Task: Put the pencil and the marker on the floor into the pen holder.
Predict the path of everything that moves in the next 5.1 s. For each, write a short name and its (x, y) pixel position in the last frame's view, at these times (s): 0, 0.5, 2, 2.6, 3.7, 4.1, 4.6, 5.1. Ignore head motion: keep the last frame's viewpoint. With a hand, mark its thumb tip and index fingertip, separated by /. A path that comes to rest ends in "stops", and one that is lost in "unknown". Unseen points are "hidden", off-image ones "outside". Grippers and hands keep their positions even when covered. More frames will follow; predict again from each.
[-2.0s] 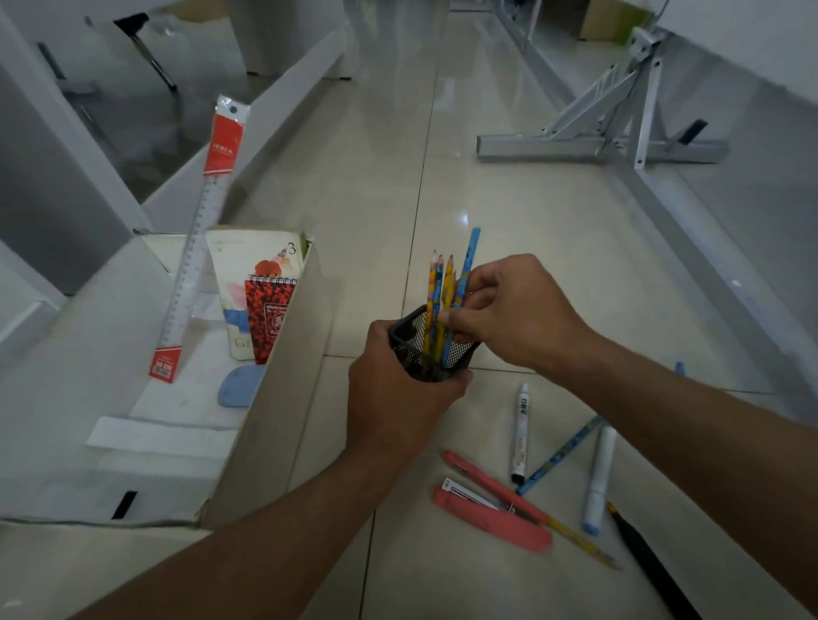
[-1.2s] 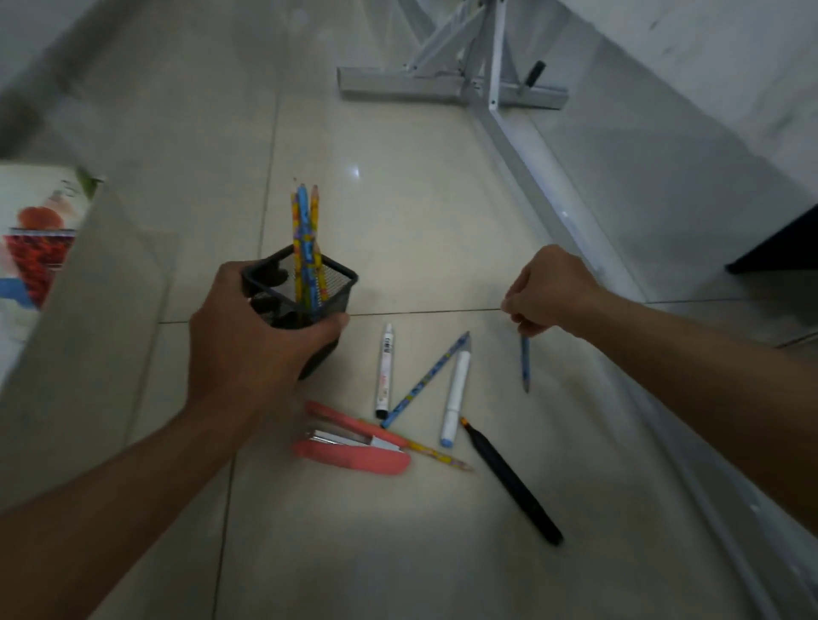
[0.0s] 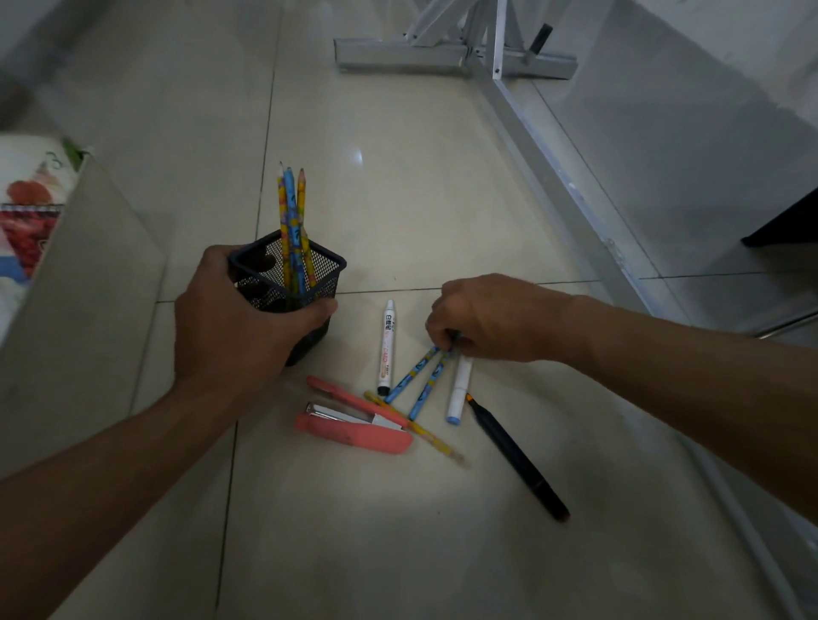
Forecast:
black mesh pen holder: (290, 289) (291, 289) (295, 290) (299, 289) (307, 265) (288, 278) (285, 280) (266, 291)
blue patterned pencil: (294, 233) (295, 235) (300, 237) (304, 236) (307, 214) (289, 223) (284, 228) (267, 229)
blue patterned pencil: (433, 378) (437, 385) (489, 389) (459, 345) (336, 113) (271, 204) (264, 248) (266, 269)
blue patterned pencil: (424, 362) (421, 364) (448, 375) (451, 351) (370, 122) (320, 210) (299, 248) (285, 247)
yellow patterned pencil: (417, 428) (417, 428) (417, 428) (417, 428) (417, 428) (417, 428) (417, 428) (424, 448)
left hand: (337, 302)/(267, 250) (337, 301)/(267, 247) (339, 306)/(272, 252) (343, 304)/(276, 250) (351, 286)/(290, 241) (333, 298)/(268, 250) (327, 302)/(262, 256) (312, 306)/(238, 254)
right hand: (460, 344)/(447, 349) (435, 338)/(445, 340) (450, 356)/(468, 329) (434, 348)/(467, 335) (358, 127)/(367, 115) (297, 252)/(313, 241) (320, 218)/(338, 222) (429, 462)/(431, 436)

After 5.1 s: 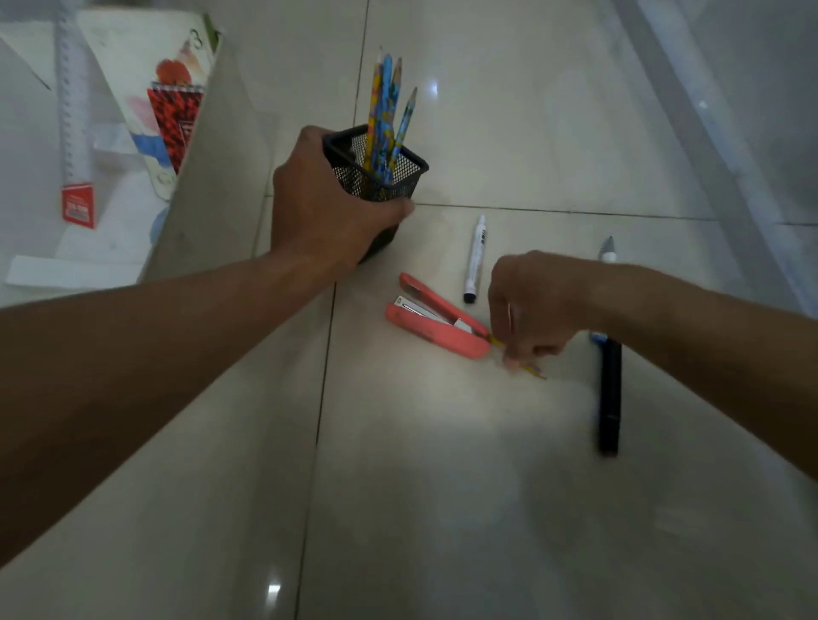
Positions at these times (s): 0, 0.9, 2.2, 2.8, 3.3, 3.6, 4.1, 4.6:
black mesh pen holder: (374, 182) (378, 174) (383, 181) (391, 192) (378, 189) (375, 185) (376, 192) (377, 181)
blue patterned pencil: (383, 115) (385, 116) (390, 113) (403, 126) (388, 126) (384, 129) (389, 132) (387, 125)
blue patterned pencil: (400, 136) (402, 141) (409, 136) (419, 150) (405, 146) (403, 150) (408, 151) (405, 141)
blue patterned pencil: (397, 137) (399, 142) (406, 138) (416, 151) (403, 148) (400, 152) (405, 152) (404, 143)
yellow patterned pencil: (505, 349) (434, 107) (409, 159) (425, 168) (409, 161) (403, 166) (410, 166) (408, 155)
white marker with blue end: (605, 268) (605, 268) (605, 268) (620, 283) (507, 249) (490, 250) (509, 272) (513, 7)
white marker with black end: (476, 260) (476, 260) (476, 260) (476, 260) (476, 260) (480, 268) (487, 281) (484, 42)
left hand: (417, 198)/(350, 143) (415, 204)/(358, 149) (424, 197)/(365, 150) (431, 206)/(370, 152) (418, 205)/(357, 148) (412, 211)/(354, 155) (416, 212)/(358, 155) (416, 209)/(361, 157)
right hand: (507, 363)/(510, 343) (478, 115)/(483, 110) (496, 150)/(504, 152) (573, 274)/(615, 288) (483, 244)/(509, 244) (474, 251)/(497, 244) (498, 243)/(499, 231) (482, 25)/(500, 47)

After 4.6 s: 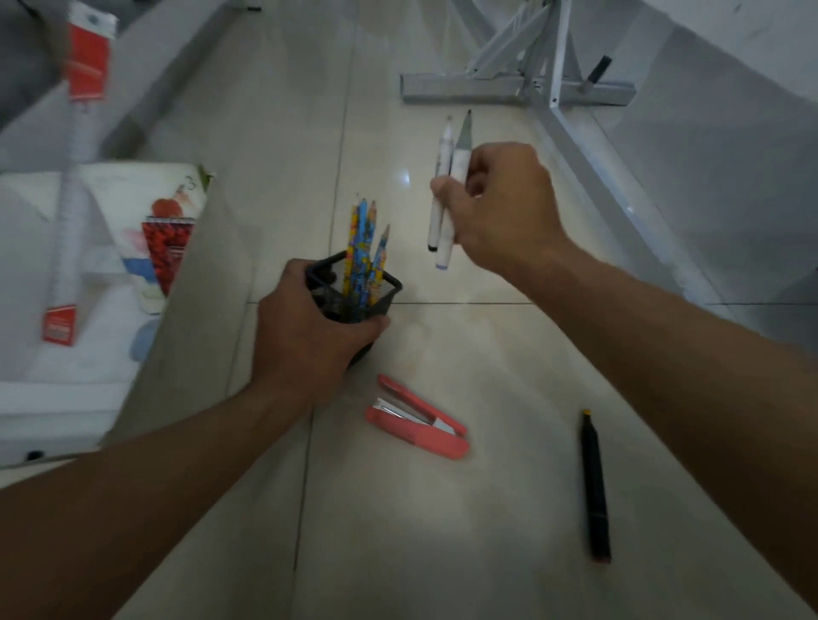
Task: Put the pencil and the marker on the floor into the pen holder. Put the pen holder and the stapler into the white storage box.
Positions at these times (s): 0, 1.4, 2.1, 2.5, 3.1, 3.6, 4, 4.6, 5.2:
black mesh pen holder: (353, 297) (358, 298) (405, 303) (387, 301) (364, 306) (357, 305) (351, 270) outside (41, 332)
blue patterned pencil: (360, 249) (371, 248) (437, 250) (412, 248) (382, 240) (356, 232) (340, 174) outside outside
blue patterned pencil: (377, 262) (387, 266) (449, 267) (426, 267) (400, 258) (377, 249) (368, 189) outside outside
blue patterned pencil: (376, 263) (392, 269) (454, 271) (431, 272) (406, 262) (384, 253) (378, 194) outside (5, 249)
yellow patterned pencil: (380, 276) (397, 284) (449, 282) (430, 285) (412, 277) (395, 269) (391, 215) (15, 135) (64, 271)
white marker with blue end: (454, 189) (356, 284) (422, 287) (393, 290) (344, 277) (348, 276) (337, 228) outside outside
white marker with black end: (440, 184) (351, 278) (403, 275) (382, 279) hidden hidden hidden hidden hidden
black marker with orange tip: (594, 486) (594, 486) (605, 490) (571, 429) (372, 257) (330, 260) (321, 212) outside outside
left hand: (390, 320)/(338, 275) (395, 322)/(342, 276) (445, 318)/(387, 268) (425, 324)/(370, 272) (413, 331)/(351, 279) (414, 317)/(344, 270) (378, 282)/(338, 216) outside (9, 342)/outside
right hand: (437, 174)/(454, 186) (427, 238)/(441, 247) (576, 468)/(635, 478) (551, 416)/(578, 424) (366, 250)/(386, 246) (394, 226)/(416, 267) (362, 235)/(362, 247) outside/(35, 191) (38, 352)/(88, 282)

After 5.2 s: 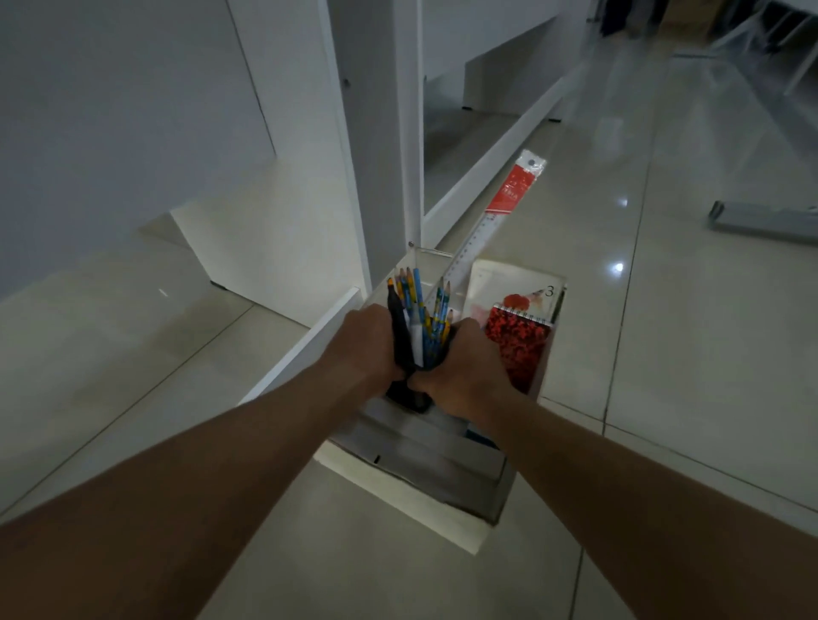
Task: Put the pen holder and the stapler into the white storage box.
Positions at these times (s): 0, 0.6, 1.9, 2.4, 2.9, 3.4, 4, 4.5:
black mesh pen holder: (417, 371) (399, 371) (391, 359) stops
blue patterned pencil: (421, 302) (402, 308) hidden (395, 300) stops
blue patterned pencil: (437, 314) (418, 321) hidden (414, 308) stops
blue patterned pencil: (442, 317) (424, 322) hidden (419, 310) stops
yellow patterned pencil: (446, 332) (428, 337) hidden hidden hidden hidden hidden hidden
white marker with blue end: (417, 343) (399, 349) hidden (393, 335) stops
black marker with orange tip: (400, 330) (382, 336) hidden (374, 320) stops
red stapler: outside outside outside outside outside outside (698, 544) (576, 326)
left hand: (401, 372)/(393, 353) (364, 357)/(361, 353) (528, 297)/(509, 284) (693, 519)/(710, 515) outside/(731, 558) outside/(725, 594) (686, 563)/(689, 524) (551, 347)/(564, 282)
right hand: (411, 385)/(448, 341) (387, 390)/(426, 339) (496, 323)/(503, 315) (717, 542)/(705, 534) outside/(715, 596) outside/(712, 597) (698, 566)/(709, 547) (572, 351)/(577, 310)

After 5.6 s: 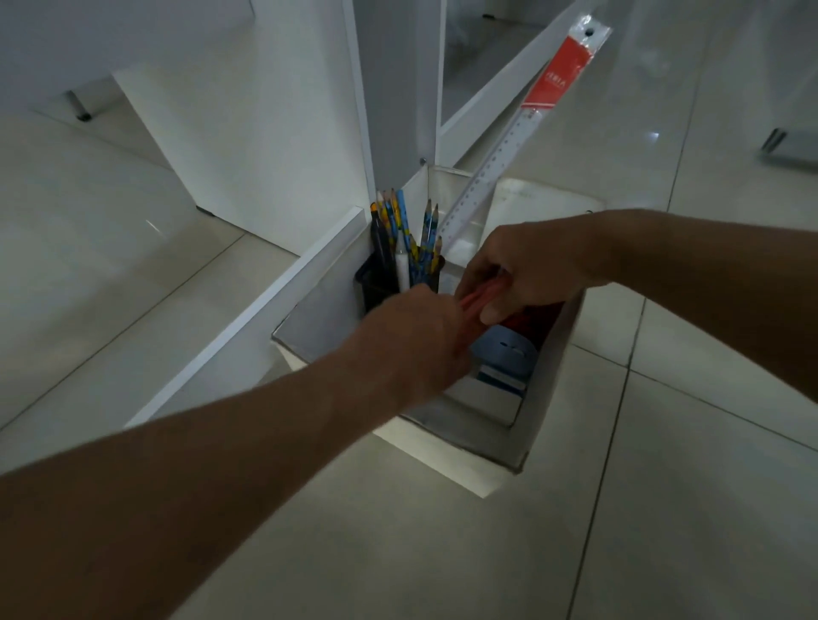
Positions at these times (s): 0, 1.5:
red stapler: (478, 307) (466, 280)
left hand: (469, 345)/(446, 339) (457, 294)/(450, 296)
right hand: (478, 320)/(457, 301) (467, 293)/(477, 265)

